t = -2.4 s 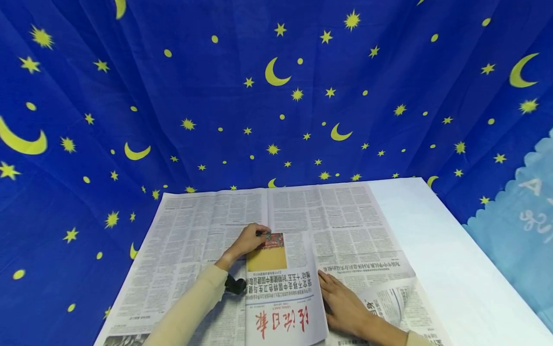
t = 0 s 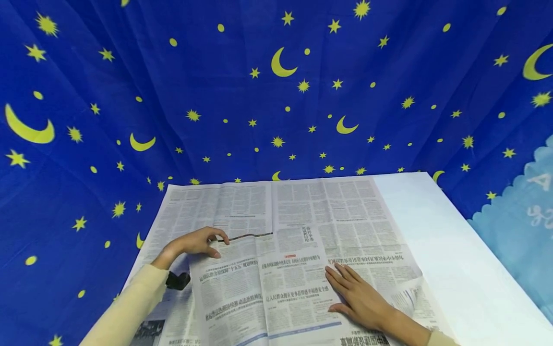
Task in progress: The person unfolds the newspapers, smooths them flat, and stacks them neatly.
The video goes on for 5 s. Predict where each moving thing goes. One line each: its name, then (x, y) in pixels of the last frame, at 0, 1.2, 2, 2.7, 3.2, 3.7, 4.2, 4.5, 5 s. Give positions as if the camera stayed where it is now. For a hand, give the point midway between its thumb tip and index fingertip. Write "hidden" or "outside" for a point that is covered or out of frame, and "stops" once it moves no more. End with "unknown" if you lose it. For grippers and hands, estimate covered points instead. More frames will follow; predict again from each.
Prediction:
Chinese newspaper with red masthead: (266, 291) (272, 293) (272, 293) (272, 293) (273, 296) (274, 294) (272, 293) (272, 293) (273, 282)
left hand: (223, 251) (208, 246) (201, 284) (199, 294) (195, 297) (198, 300) (192, 299) (195, 297) (207, 281)
right hand: (326, 291) (353, 301) (351, 296) (340, 309) (340, 305) (340, 302) (319, 289) (312, 287) (259, 321)

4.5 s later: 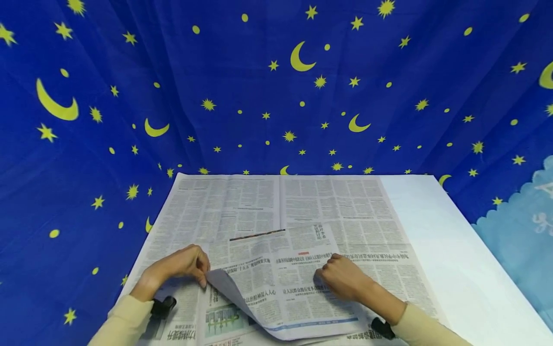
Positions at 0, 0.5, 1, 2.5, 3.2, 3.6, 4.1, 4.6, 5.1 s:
Chinese newspaper with red masthead: (278, 284) (281, 273) (284, 276) (287, 269) (291, 252) (288, 241) (285, 242) (284, 244) (285, 248)
left hand: (204, 283) (217, 269) (214, 268) (208, 262) (208, 240) (213, 219) (219, 233) (221, 234) (222, 242)
right hand: (319, 280) (269, 310) (293, 311) (349, 259) (360, 239) (353, 215) (343, 226) (341, 228) (341, 235)

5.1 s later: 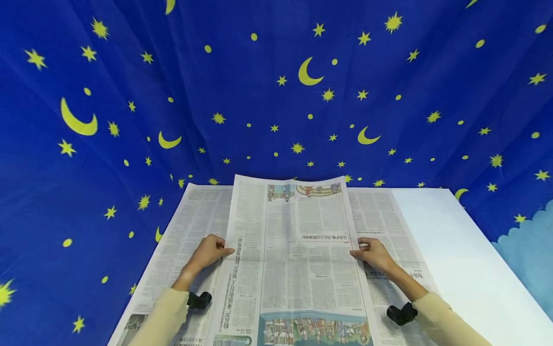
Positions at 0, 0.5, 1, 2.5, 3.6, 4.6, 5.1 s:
left hand: (229, 252) (227, 254) (257, 250) (341, 255) (326, 244) (269, 233) (230, 240)
right hand: (350, 248) (354, 260) (351, 263) (346, 259) (346, 255) (350, 258) (357, 256)

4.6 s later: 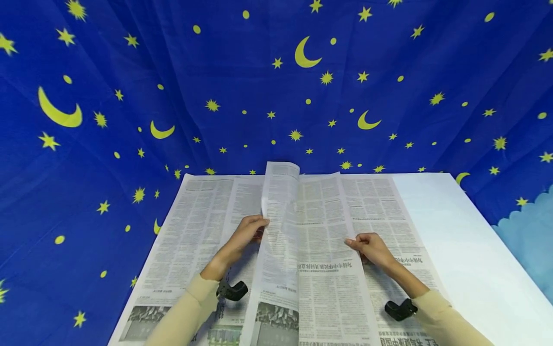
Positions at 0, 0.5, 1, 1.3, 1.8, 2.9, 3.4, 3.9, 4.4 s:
Chinese newspaper with red masthead: (298, 252) (291, 251) (287, 252) (281, 253) (278, 252) (285, 247) stops
left hand: (268, 224) (228, 232) (204, 241) (183, 237) (164, 233) stops
right hand: (351, 247) (357, 245) (366, 247) (373, 246) (390, 240) (415, 240) stops

